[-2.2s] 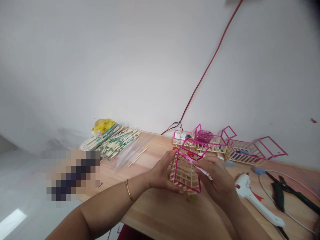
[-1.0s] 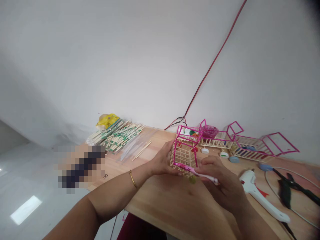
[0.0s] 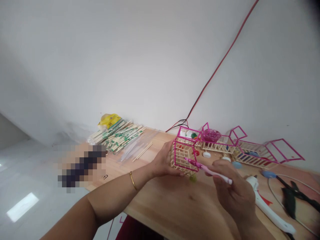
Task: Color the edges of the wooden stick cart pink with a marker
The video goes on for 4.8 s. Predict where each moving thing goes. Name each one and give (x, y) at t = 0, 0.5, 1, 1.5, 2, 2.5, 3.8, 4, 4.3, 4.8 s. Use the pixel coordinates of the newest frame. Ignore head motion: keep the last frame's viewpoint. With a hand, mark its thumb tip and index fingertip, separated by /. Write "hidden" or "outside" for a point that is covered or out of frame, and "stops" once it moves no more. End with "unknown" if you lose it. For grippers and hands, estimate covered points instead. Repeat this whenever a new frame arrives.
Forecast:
wooden stick cart with pink edges: (184, 157) (181, 150) (178, 147) (179, 147) (180, 149) (181, 150) (184, 154) (185, 155) (187, 158) (190, 163)
pink and white marker: (209, 171) (200, 179) (199, 184) (196, 183) (192, 181) (195, 181) (199, 181) (201, 177) (207, 165) (203, 164)
left hand: (189, 181)/(185, 143) (186, 172)/(175, 138) (186, 168)/(172, 134) (185, 169)/(170, 133) (184, 171)/(170, 134) (185, 171)/(171, 135) (186, 177)/(174, 138) (185, 179)/(176, 139) (185, 182)/(177, 139) (186, 189)/(180, 143)
right hand: (213, 175)/(207, 169) (206, 186)/(200, 182) (201, 184)/(199, 186) (198, 184)/(195, 185) (194, 183)/(192, 183) (197, 182)/(195, 181) (202, 181)/(200, 181) (205, 180)/(201, 176) (210, 172)/(206, 164) (206, 172)/(202, 162)

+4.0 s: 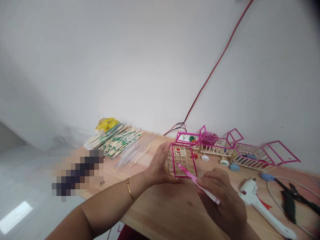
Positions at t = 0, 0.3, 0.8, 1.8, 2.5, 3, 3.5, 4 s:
wooden stick cart with pink edges: (182, 160) (184, 163) (187, 168) (188, 169) (184, 165) (185, 164) (184, 162) (182, 161)
pink and white marker: (198, 183) (204, 170) (199, 169) (198, 168) (211, 165) stops
left hand: (183, 185)/(172, 143) (182, 187)/(174, 144) (184, 195)/(177, 148) (185, 196)/(178, 149) (183, 189)/(176, 145) (184, 187)/(179, 145) (184, 187)/(178, 144) (184, 185)/(177, 143)
right hand: (201, 186)/(197, 182) (207, 177)/(202, 169) (203, 177)/(198, 167) (203, 176)/(198, 168) (211, 169)/(210, 164) (212, 170)/(210, 164) (216, 168)/(213, 162) (213, 170)/(210, 164)

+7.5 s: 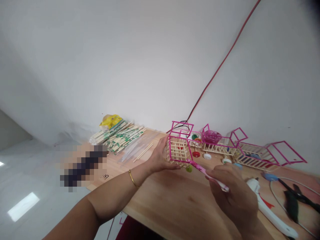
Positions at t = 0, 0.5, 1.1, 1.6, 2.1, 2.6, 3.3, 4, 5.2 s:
wooden stick cart with pink edges: (179, 150) (185, 161) (188, 168) (190, 171) (190, 171) (189, 171) (185, 160) (189, 171) (189, 170)
pink and white marker: (209, 175) (198, 175) (203, 168) (205, 164) (206, 164) (206, 163) (218, 163) (203, 165) (205, 164)
left hand: (181, 171)/(172, 135) (186, 186)/(184, 143) (184, 193)/(186, 147) (184, 198)/(187, 149) (184, 198)/(187, 149) (185, 197)/(187, 149) (181, 180)/(185, 146) (183, 197)/(189, 149) (184, 196)/(189, 150)
right hand: (210, 177)/(206, 173) (203, 178)/(198, 173) (208, 173)/(202, 165) (208, 170)/(204, 161) (210, 171)/(206, 163) (211, 171)/(207, 163) (223, 170)/(218, 162) (205, 169)/(201, 161) (209, 171)/(205, 163)

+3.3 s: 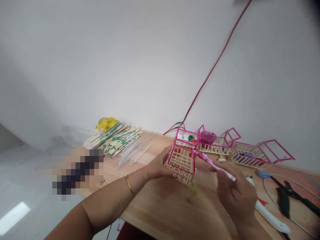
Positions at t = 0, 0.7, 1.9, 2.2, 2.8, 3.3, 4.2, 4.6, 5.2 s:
wooden stick cart with pink edges: (182, 162) (186, 173) (186, 172) (186, 172) (186, 172) (179, 159) (186, 161) (190, 154) (178, 155)
pink and white marker: (213, 164) (199, 166) (201, 165) (201, 165) (199, 164) (213, 164) (216, 153) (220, 154) (227, 164)
left hand: (178, 182)/(181, 147) (181, 199)/(185, 151) (181, 198)/(185, 151) (181, 199)/(185, 151) (182, 199)/(186, 151) (175, 169)/(180, 146) (172, 163)/(178, 148) stops
right hand: (218, 170)/(213, 163) (201, 170)/(197, 162) (205, 171)/(201, 164) (203, 170)/(199, 163) (202, 171)/(198, 162) (216, 171)/(212, 162) (201, 165)/(214, 157) (201, 163)/(216, 156) (228, 174)/(224, 161)

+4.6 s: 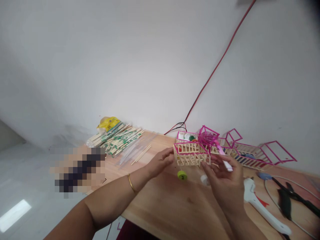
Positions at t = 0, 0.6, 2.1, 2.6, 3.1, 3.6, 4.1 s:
wooden stick cart with pink edges: (191, 154) (179, 155) hidden (176, 158) (177, 159) stops
pink and white marker: (222, 154) (229, 164) (222, 167) (220, 165) (221, 167) (225, 163) (223, 161)
right hand: (203, 163)/(218, 157) (229, 174)/(226, 161) (231, 170)/(222, 164) (232, 169)/(221, 163) (231, 170)/(220, 163) (235, 169)/(226, 161) (232, 169)/(224, 161)

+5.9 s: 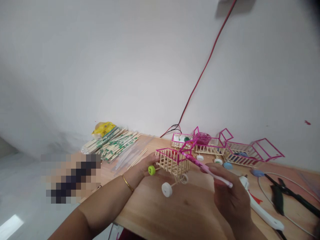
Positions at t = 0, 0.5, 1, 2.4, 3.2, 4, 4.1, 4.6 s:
wooden stick cart with pink edges: (173, 163) (173, 163) (174, 161) (170, 152) (171, 151) (172, 151) stops
pink and white marker: (209, 171) (210, 170) (208, 173) (197, 167) (193, 170) (188, 171) (188, 170) (186, 175)
left hand: (159, 158)/(169, 155) (160, 158)/(171, 155) (161, 158)/(169, 155) (167, 158)/(169, 146) (170, 161)/(165, 144) (172, 163)/(164, 144) (172, 163)/(164, 144) (175, 168)/(166, 146)
right hand: (216, 182)/(207, 170) (216, 178)/(208, 168) (214, 182)/(206, 172) (201, 175)/(196, 167) (197, 175)/(190, 169) (192, 177)/(186, 170) (192, 177)/(186, 170) (191, 184)/(184, 176)

